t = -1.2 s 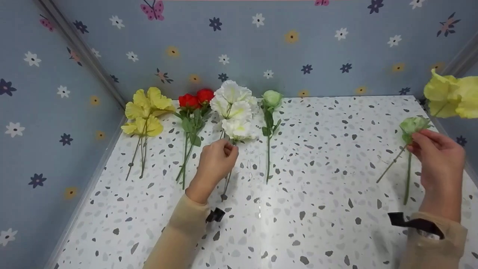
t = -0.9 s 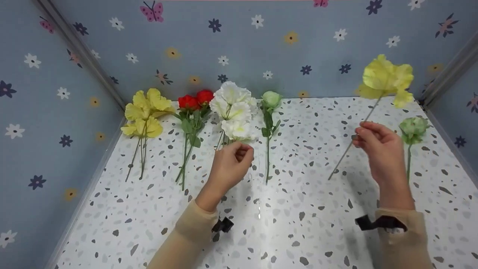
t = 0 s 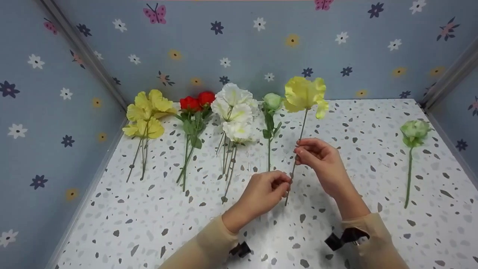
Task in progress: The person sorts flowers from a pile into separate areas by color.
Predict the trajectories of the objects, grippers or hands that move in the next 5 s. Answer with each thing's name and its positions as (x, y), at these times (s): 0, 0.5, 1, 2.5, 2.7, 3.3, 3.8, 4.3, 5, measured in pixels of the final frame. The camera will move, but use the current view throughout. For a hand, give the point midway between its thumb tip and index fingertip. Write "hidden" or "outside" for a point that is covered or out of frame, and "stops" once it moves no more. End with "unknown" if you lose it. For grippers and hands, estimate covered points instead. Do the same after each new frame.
yellow flower with thin stem: (306, 99) (315, 99) (309, 90) (150, 106) (148, 105) (152, 105) stops
pale green rose with bare stem: (414, 137) (414, 137) (414, 137) (414, 137) (414, 137) (415, 138) (424, 129) (437, 94) (328, 91)
left hand: (285, 180) (287, 183) (273, 170) (135, 155) (132, 157) (140, 164) (138, 159) (156, 137) (256, 162)
right hand: (292, 145) (291, 145) (311, 139) (402, 168) (403, 168) (402, 169) (405, 156) (399, 129) (305, 140)

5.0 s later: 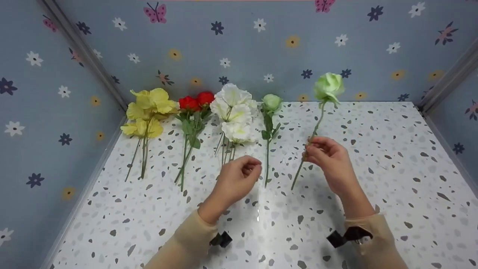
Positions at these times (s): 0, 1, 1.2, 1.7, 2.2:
pale green rose with bare stem: (327, 93) (299, 98) (306, 98) (317, 106) hidden
left hand: (255, 163) (278, 189) stops
right hand: (303, 141) (280, 154) (282, 153) (294, 148) unknown

